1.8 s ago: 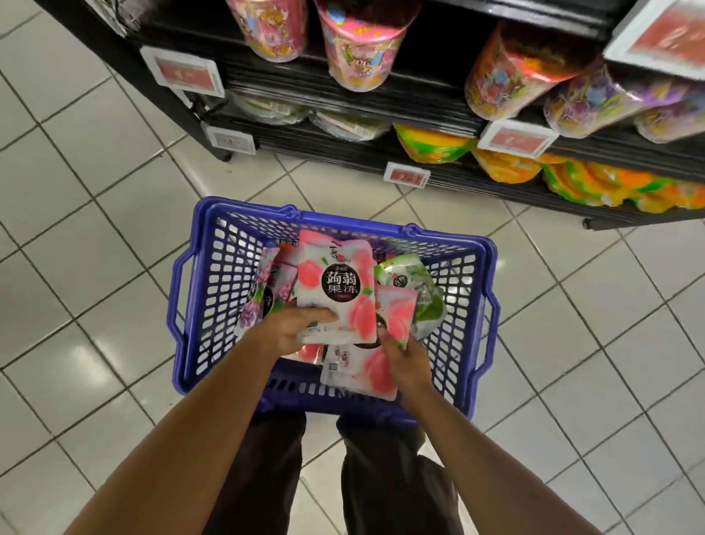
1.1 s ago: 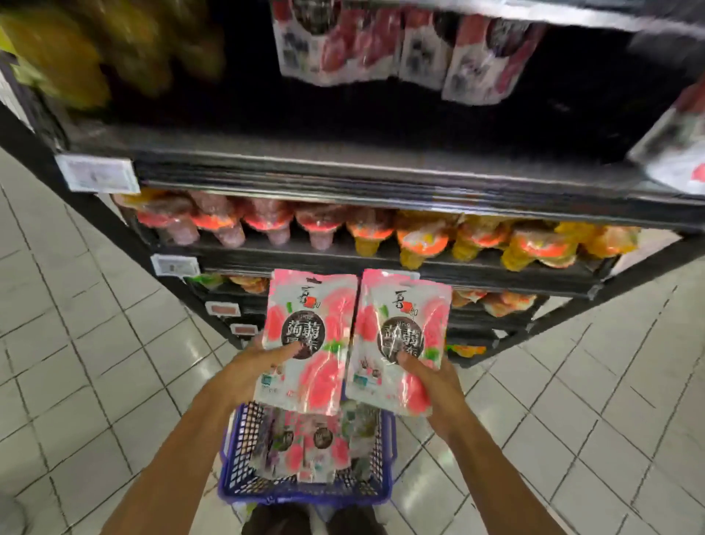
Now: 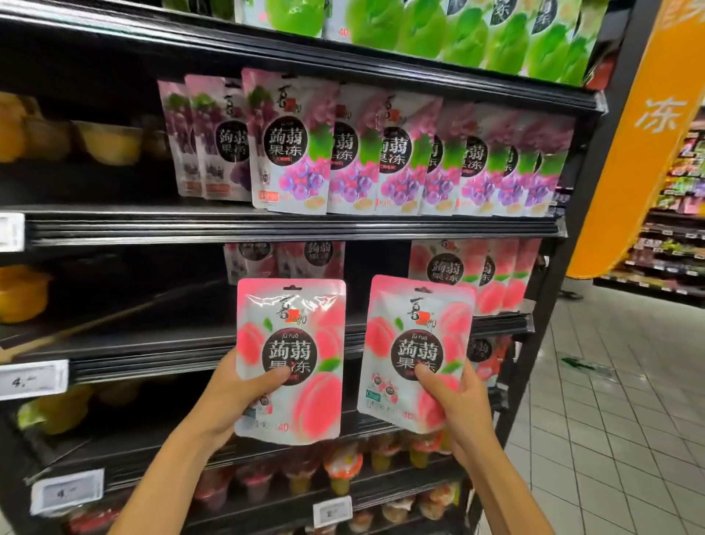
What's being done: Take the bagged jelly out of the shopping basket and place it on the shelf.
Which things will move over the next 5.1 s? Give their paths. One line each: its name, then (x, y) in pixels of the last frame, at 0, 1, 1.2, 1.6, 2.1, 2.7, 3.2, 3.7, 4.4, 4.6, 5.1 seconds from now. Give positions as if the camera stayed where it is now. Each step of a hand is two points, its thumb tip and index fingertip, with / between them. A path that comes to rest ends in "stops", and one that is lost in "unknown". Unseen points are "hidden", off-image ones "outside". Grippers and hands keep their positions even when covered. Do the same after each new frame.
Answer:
pink peach jelly pouch: (415, 355) (420, 288) (412, 285) (410, 284) (408, 282) (424, 277) stops
pink peach jelly pouch: (290, 360) (337, 322) (334, 320) (334, 325) (336, 328) (354, 318) (370, 282) (372, 284) (372, 272) stops
left hand: (290, 376)/(285, 348) (346, 329)/(331, 312) (348, 328)/(326, 311) (345, 333)/(327, 316) (344, 335)/(332, 317) (364, 318)/(350, 307) (369, 324)/(362, 294) (373, 333)/(368, 301) (322, 391)/(333, 380) (273, 510)/(285, 502) outside
right hand: (415, 370)/(425, 346) (421, 288)/(427, 280) (411, 283)/(428, 271) (409, 307)/(431, 287) (408, 308)/(435, 290) (374, 329)/(374, 320) (381, 288)/(386, 278) (398, 309)/(403, 294) (378, 375)/(379, 367) (347, 487)/(346, 483) outside

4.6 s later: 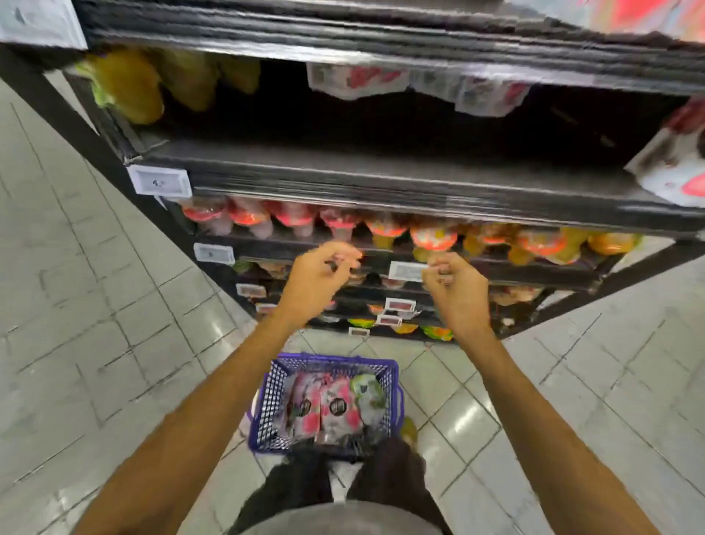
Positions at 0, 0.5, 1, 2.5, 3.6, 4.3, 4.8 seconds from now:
pink peach jelly pouch: (339, 408) (339, 408) (332, 408) (351, 400) (310, 211) (452, 62) outside
pink peach jelly pouch: (307, 407) (307, 407) (303, 405) (316, 407) (204, 188) (251, 49) outside
left hand: (345, 263)/(358, 260) (269, 426)/(279, 418) (297, 429)/(308, 429) (323, 427)/(317, 416) (197, 217)/(206, 187) (234, 87)/(252, 42) (337, 32)/outside
right hand: (428, 267)/(428, 263) (351, 412)/(355, 411) (345, 409)/(349, 415) (348, 410)/(356, 406) (299, 250)/(318, 230) (431, 140)/(478, 107) (554, 6)/outside

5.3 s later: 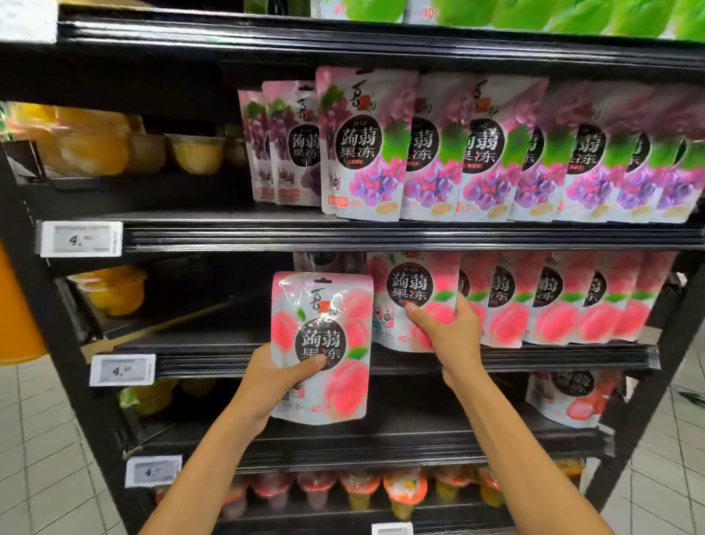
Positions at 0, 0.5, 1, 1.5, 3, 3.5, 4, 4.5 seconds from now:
pink peach jelly pouch: (321, 346) (322, 344) (325, 342) (337, 332) (359, 297) (340, 309) stops
left hand: (326, 363)/(321, 344) (326, 359)/(319, 340) (328, 358)/(322, 341) (337, 348)/(329, 331) (345, 348)/(343, 318) (334, 344)/(337, 315) (271, 530)/(282, 521) outside
right hand: (403, 305)/(429, 291) (410, 329)/(443, 300) (412, 325)/(446, 298) (408, 320)/(413, 314) (381, 328)/(399, 299) (381, 334)/(402, 304) (357, 518)/(353, 514) outside

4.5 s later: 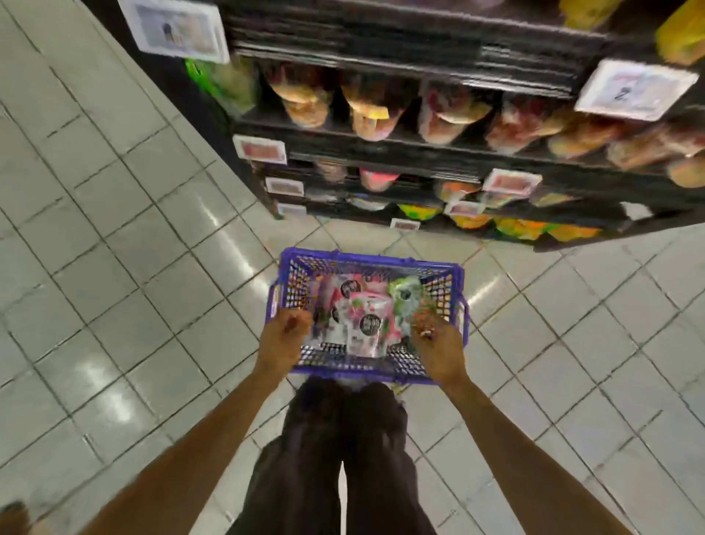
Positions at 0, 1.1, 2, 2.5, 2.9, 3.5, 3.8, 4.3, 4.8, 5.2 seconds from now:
purple grape jelly pouch: (369, 324) (368, 325) (492, 212) hidden hidden hidden hidden hidden hidden hidden
purple grape jelly pouch: hidden (327, 312) (328, 187) hidden hidden hidden hidden hidden hidden hidden
left hand: (308, 326)/(308, 326) (329, 321)/(317, 320) (342, 250)/(326, 212) unknown
right hand: (414, 330)/(409, 327) (364, 337)/(369, 338) (475, 262)/(481, 261) unknown

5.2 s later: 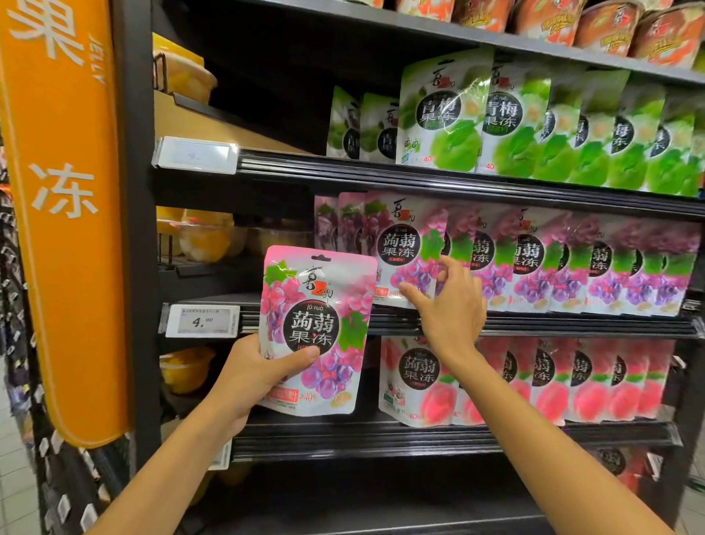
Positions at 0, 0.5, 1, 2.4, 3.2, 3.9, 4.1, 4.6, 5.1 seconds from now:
purple grape jelly pouch: (405, 253) (407, 250) (410, 243) (421, 244) (414, 250) stops
purple grape jelly pouch: (314, 330) (323, 322) (337, 279) (356, 247) stops
left hand: (317, 357)/(307, 338) (326, 348)/(317, 331) (336, 280)/(325, 282) (356, 293)/(354, 263) (360, 287)/(320, 247) (363, 284)/(321, 259) (373, 283)/(335, 256) (396, 304)/(391, 277) (435, 351)/(443, 318)
right hand: (402, 277)/(440, 257) (400, 280)/(445, 251) (352, 284)/(354, 279) (395, 252)/(397, 285) (420, 272)/(422, 276) (452, 269)/(467, 262) (463, 271)/(455, 287) (480, 271)/(482, 275) (508, 279)/(505, 291)

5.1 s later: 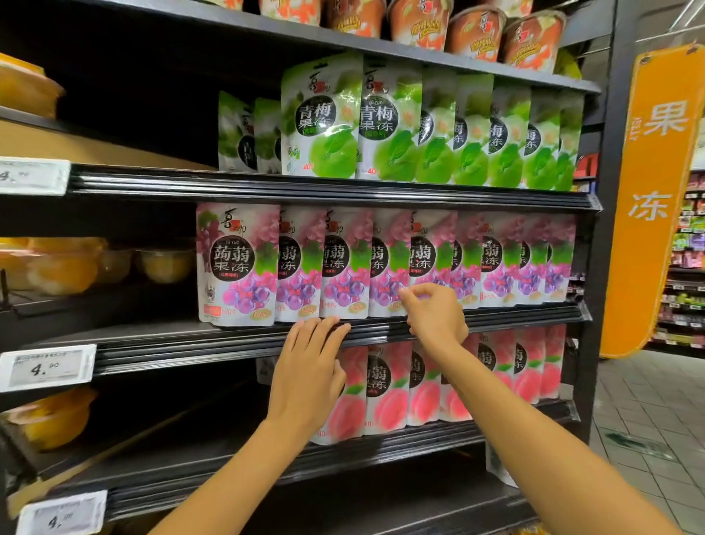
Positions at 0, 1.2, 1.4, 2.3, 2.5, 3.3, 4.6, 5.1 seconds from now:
left hand: (332, 365)/(340, 329) (379, 324)/(362, 314) (379, 324)/(362, 314) (379, 325)/(361, 314) (381, 325)/(362, 313) (380, 325)/(363, 313) outside outside
right hand: (403, 283)/(404, 294) (480, 275)/(488, 270) (471, 274)/(471, 274) (508, 276)/(509, 281) (521, 278)/(520, 284) (551, 276)/(552, 275) outside outside

